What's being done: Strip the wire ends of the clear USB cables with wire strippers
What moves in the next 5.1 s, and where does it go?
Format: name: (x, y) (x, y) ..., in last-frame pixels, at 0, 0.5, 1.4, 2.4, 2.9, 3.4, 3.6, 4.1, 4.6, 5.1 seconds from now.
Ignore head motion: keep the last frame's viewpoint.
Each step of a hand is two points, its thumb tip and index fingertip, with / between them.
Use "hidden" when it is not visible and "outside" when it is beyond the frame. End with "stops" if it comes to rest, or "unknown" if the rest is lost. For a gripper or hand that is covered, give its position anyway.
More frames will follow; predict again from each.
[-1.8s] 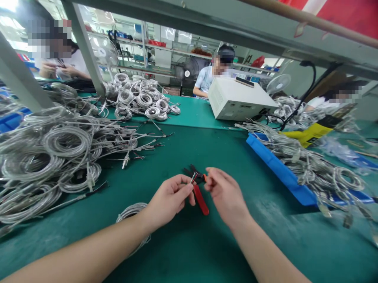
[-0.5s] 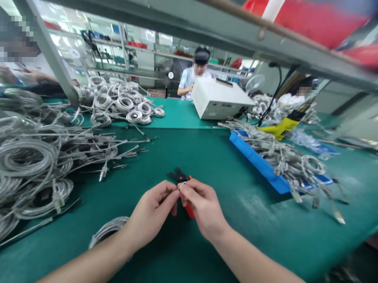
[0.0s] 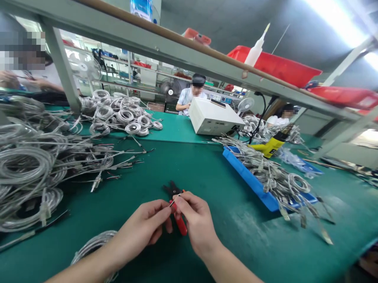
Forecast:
coiled clear USB cable: (96, 245) (99, 245) (96, 243) (95, 249) (105, 241) (114, 233) (118, 231) (111, 234) (102, 237) (96, 242)
left hand: (176, 204)/(175, 218) (177, 209)/(175, 217) (175, 208)/(172, 214) (173, 222)/(173, 233) unknown
right hand: (176, 196)/(174, 204) (169, 198)/(170, 205) (172, 198)/(173, 204) (170, 211)/(172, 215) (172, 217)/(178, 212) (171, 211)/(173, 215) (170, 208)/(172, 213) (171, 200)/(174, 207) (178, 191)/(178, 199) (173, 195)/(171, 196)

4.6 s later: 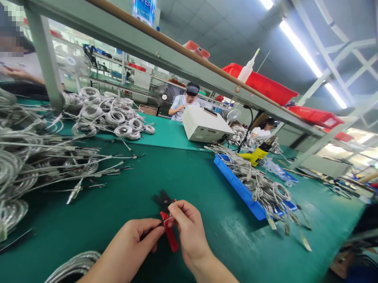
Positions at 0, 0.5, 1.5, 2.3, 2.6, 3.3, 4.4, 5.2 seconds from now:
coiled clear USB cable: (76, 265) (65, 272) (69, 272) (69, 270) (70, 271) (65, 276) (72, 272) (80, 265)
left hand: (168, 224)/(159, 247) (159, 213)/(160, 215) (164, 215)/(164, 228) (160, 217)/(157, 227) (163, 214)/(161, 223) (163, 212)/(166, 225) (154, 204)/(151, 213) (160, 210)/(156, 224)
right hand: (170, 202)/(170, 211) (164, 207)/(162, 208) (164, 210)/(161, 215) (165, 209)/(162, 213) unknown

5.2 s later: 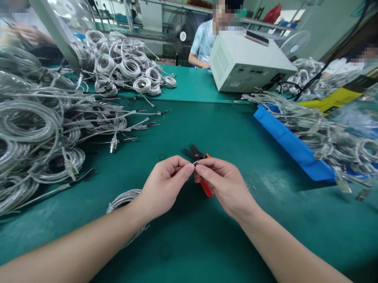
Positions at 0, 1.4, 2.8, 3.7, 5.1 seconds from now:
coiled clear USB cable: (127, 200) (121, 203) (130, 222) (130, 196) (134, 220)
left hand: (195, 163)/(192, 176) (202, 168)/(196, 183) (200, 170)/(191, 180) (206, 169)/(190, 179) (203, 167)/(194, 181)

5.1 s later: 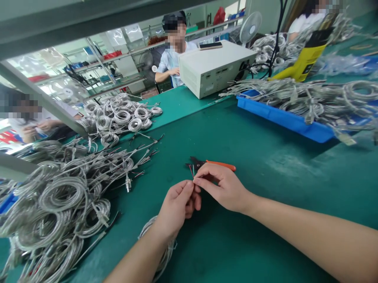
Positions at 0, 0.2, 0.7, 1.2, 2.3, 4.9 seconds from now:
coiled clear USB cable: (156, 242) (155, 240) (151, 230) (154, 226) (151, 219) (141, 228)
right hand: (195, 179)/(196, 184) (198, 172)/(200, 180) (203, 160)/(207, 166) (192, 176)/(190, 179) (212, 147)/(216, 156) (193, 176)/(199, 193)

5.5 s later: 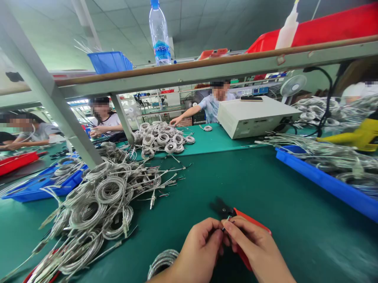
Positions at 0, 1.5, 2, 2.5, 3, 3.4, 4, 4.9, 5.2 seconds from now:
coiled clear USB cable: (164, 263) (172, 273) (165, 268) (161, 263) outside (173, 282) (171, 272) (173, 277) (173, 274)
left hand: (227, 228)/(227, 240) (222, 217)/(215, 225) (226, 223)/(225, 233) (220, 222)/(220, 225) (206, 205)/(202, 211) (215, 213)/(210, 220) (226, 225)/(224, 235) (222, 222)/(218, 230) (223, 223)/(217, 231)
right hand: (224, 221)/(225, 238) (225, 220)/(219, 219) (224, 221)/(221, 227) unknown

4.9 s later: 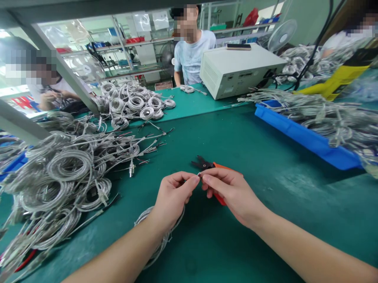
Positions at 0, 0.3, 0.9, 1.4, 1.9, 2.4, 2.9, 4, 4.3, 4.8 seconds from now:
coiled clear USB cable: (152, 229) (152, 226) (152, 226) (148, 239) hidden hidden hidden hidden (109, 251) hidden
left hand: (201, 175)/(198, 183) (202, 175)/(197, 183) (203, 176)/(198, 185) (198, 169)/(198, 174) unknown
right hand: (203, 175)/(198, 176) (203, 176)/(199, 179) (206, 173)/(202, 179) (201, 177)/(197, 181) (154, 248)/(158, 254) (141, 213)/(150, 218) unknown

